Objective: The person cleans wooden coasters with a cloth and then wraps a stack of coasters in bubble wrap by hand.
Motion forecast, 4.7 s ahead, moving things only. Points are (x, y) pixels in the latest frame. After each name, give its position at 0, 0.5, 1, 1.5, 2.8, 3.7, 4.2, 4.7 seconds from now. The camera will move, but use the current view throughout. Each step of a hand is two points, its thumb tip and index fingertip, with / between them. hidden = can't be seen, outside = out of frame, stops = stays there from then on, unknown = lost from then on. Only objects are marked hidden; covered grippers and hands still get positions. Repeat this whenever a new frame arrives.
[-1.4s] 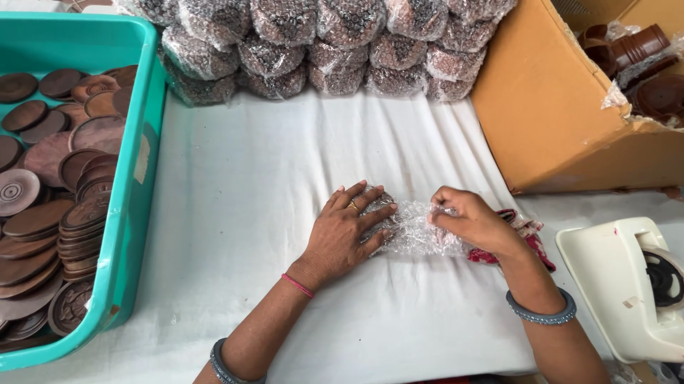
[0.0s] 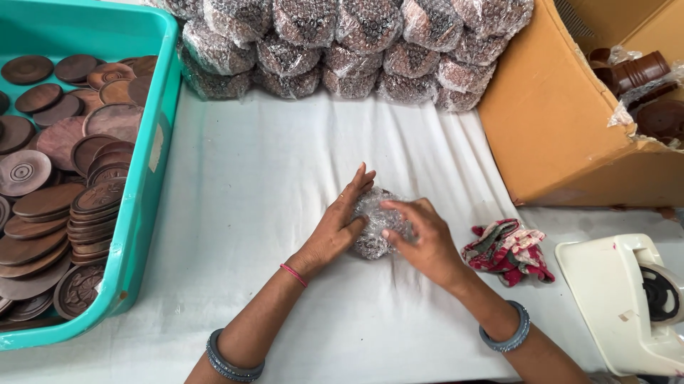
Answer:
bubble-wrapped stack of coasters: (377, 224) (375, 222) (373, 221) (363, 229) (365, 233) (362, 234) (367, 239) (366, 238)
left hand: (365, 223)/(363, 161) (361, 216)/(355, 164) (362, 212)/(340, 202) (352, 207)/(335, 199) (374, 229)/(352, 197) (350, 217)/(340, 204) (346, 214)/(345, 208) (359, 227)/(328, 213)
right hand: (385, 232)/(384, 205) (385, 223)/(377, 198) (412, 198)/(409, 182) (389, 228)/(389, 214) (365, 214)/(363, 188) (364, 210)/(362, 203) stops

